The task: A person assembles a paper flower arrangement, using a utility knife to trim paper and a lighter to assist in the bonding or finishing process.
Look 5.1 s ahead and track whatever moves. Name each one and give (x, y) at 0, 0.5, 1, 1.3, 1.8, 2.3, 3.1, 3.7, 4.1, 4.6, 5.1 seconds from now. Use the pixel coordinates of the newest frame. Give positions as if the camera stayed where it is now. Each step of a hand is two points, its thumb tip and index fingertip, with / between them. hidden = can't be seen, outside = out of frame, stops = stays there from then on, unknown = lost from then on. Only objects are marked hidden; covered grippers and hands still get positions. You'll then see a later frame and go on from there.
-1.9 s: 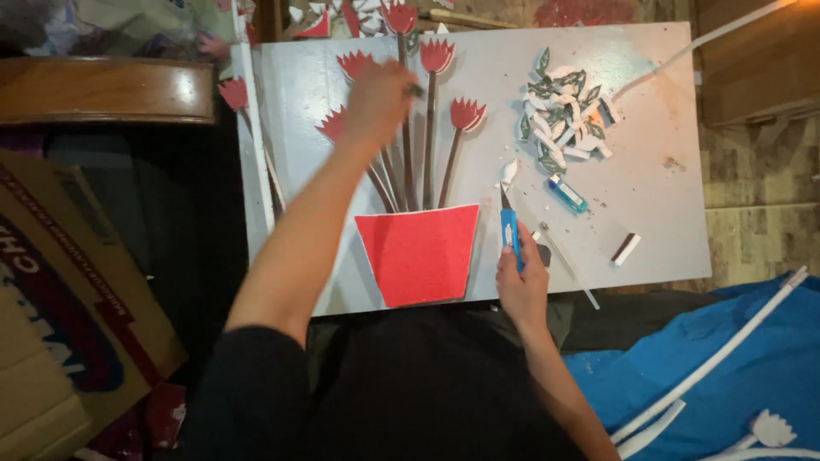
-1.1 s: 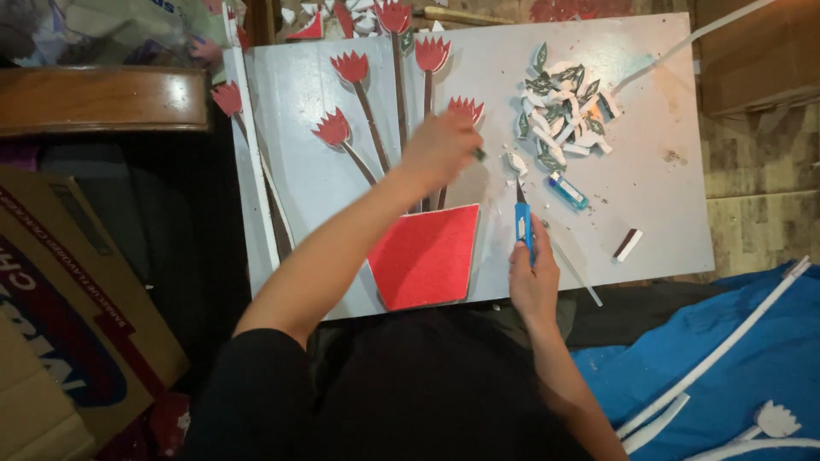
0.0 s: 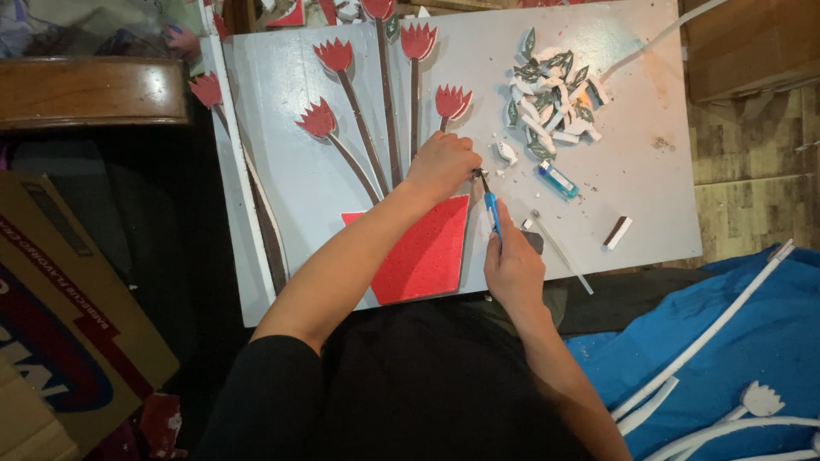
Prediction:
blue utility knife: (492, 210) (490, 206) (488, 203) (508, 234) (501, 210) (497, 208) (506, 205) (500, 210) (501, 213) (489, 201) (489, 205)
green foam leaf cutout: (477, 172) (478, 172) (477, 173) (478, 163) (358, 38) (370, 31) (470, 148) (475, 151) (478, 152) (475, 156) (473, 156)
left hand: (466, 173)/(468, 173) (466, 168)/(467, 176) (463, 165)/(465, 174) (470, 167)/(474, 159) (357, 42)/(358, 33) (364, 40)/(371, 19) (467, 158)/(476, 142) (471, 168)/(468, 160) (472, 162)/(469, 159) (477, 166)/(472, 158) (475, 170)/(470, 159)
right hand: (496, 237)/(500, 201) (495, 236)/(498, 201) (491, 236)/(493, 199) (501, 253)/(514, 218) (491, 225)/(512, 204) (489, 223)/(504, 203) (495, 221)/(514, 197) (491, 233)/(506, 197) (498, 237)/(510, 199) (484, 226)/(497, 190) (485, 228)/(495, 193)

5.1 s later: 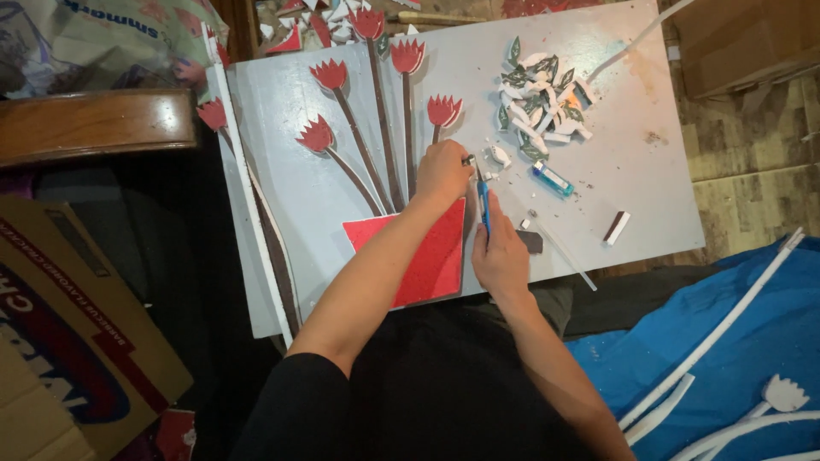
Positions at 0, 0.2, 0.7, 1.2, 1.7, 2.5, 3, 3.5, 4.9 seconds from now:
blue utility knife: (484, 205) (483, 204) (481, 205) (479, 203) (479, 200) (489, 224) (536, 186) (509, 168) (491, 186)
green foam leaf cutout: (468, 160) (469, 161) (467, 160) (465, 160) (467, 161) (468, 160) (473, 164) (462, 175) (362, 48)
left hand: (470, 172)/(466, 163) (469, 170)/(466, 163) (465, 170)/(465, 164) (465, 168)/(467, 161) (466, 167)/(468, 161) (467, 166)/(467, 160) (470, 179)/(465, 150) (456, 186)/(466, 170) (335, 52)/(359, 44)
right hand: (482, 227)/(490, 192) (480, 228)/(487, 193) (478, 227)/(485, 191) (477, 229)/(484, 194) (478, 229)/(485, 193) (488, 251)/(492, 214) (517, 203)/(525, 198) (485, 186)/(498, 178) (473, 201)/(479, 198)

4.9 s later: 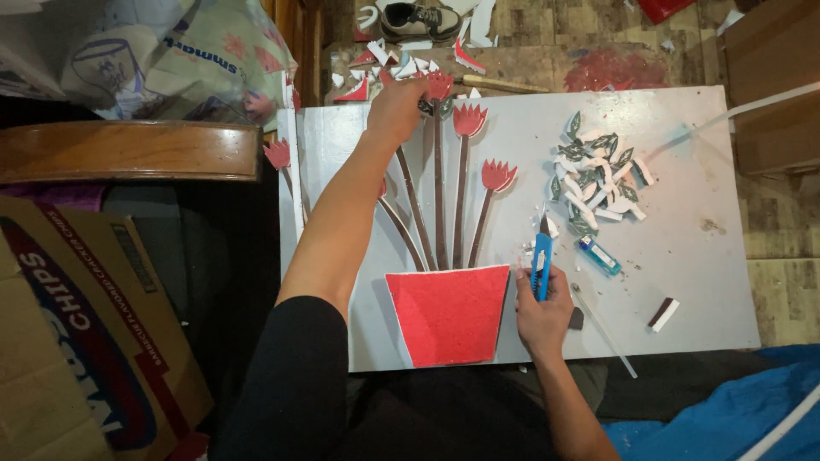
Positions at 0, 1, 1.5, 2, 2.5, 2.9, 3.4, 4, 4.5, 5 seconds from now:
left hand: (400, 108)/(424, 102) (400, 111)/(421, 114) (412, 111)/(422, 108) (412, 117)/(416, 109) (419, 111)/(424, 100) (460, 125)/(461, 89) (447, 123)/(457, 94) (446, 119)/(457, 93) (398, 80)/(402, 53) (382, 245)/(380, 238)

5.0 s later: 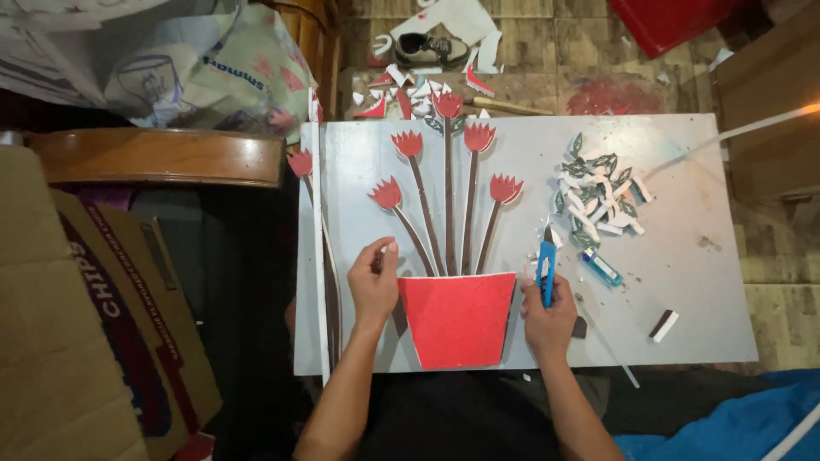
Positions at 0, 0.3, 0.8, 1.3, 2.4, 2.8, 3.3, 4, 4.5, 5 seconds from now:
blue utility knife: (546, 266) (574, 271) (575, 263) (570, 251) hidden hidden (666, 281) (666, 281) (682, 275) (591, 297)
green foam leaf cutout: hidden hidden hidden hidden (655, 218) (652, 180) (544, 260) (531, 283) (525, 252) (523, 240)
left hand: (393, 246)/(392, 240) (382, 254)/(387, 246) (385, 257)/(392, 249) (390, 260)/(394, 253) (397, 262)/(399, 254) (397, 265)/(398, 255) (388, 264)/(394, 257) (525, 286)/(526, 276) (514, 250)/(515, 245) (514, 243)/(510, 240)
right hand: (529, 279)/(536, 280) (559, 283)/(559, 276) (564, 274)/(580, 251) (557, 268)/(569, 257) (647, 214)/(660, 211) (657, 187)/(658, 188) (547, 276)/(552, 260) (542, 296)/(546, 276) (670, 299)/(692, 290) (579, 315)/(590, 305)

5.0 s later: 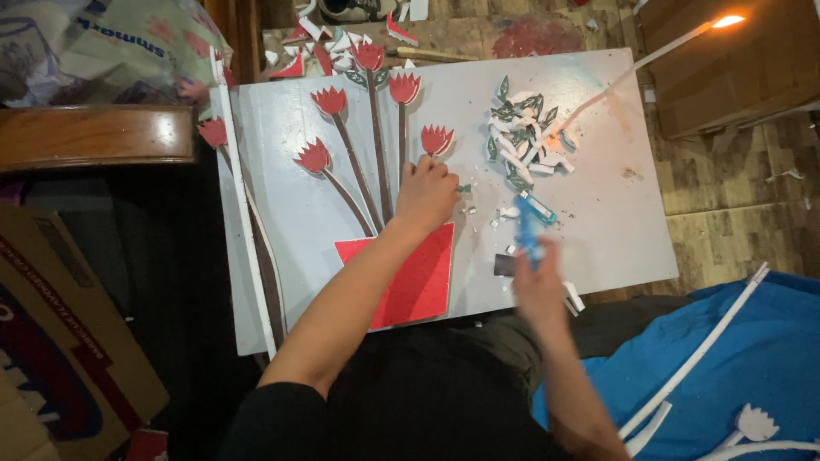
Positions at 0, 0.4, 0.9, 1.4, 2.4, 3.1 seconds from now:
blue utility knife: (527, 233) (512, 251) (493, 250) (478, 251) (495, 236) (498, 236)
green foam leaf cutout: (463, 190) (459, 194) (457, 190) (449, 184) (466, 206) (471, 205)
left hand: (455, 193)/(450, 190) (448, 196)/(445, 193) (445, 195)/(443, 193) (440, 190)/(436, 187) (452, 212)/(456, 210) (461, 208)/(465, 209)
right hand: (519, 254)/(530, 244) (510, 274)/(521, 266) (492, 272)/(503, 261) (483, 271)/(488, 247) (506, 262)/(504, 259) (500, 255)/(508, 248)

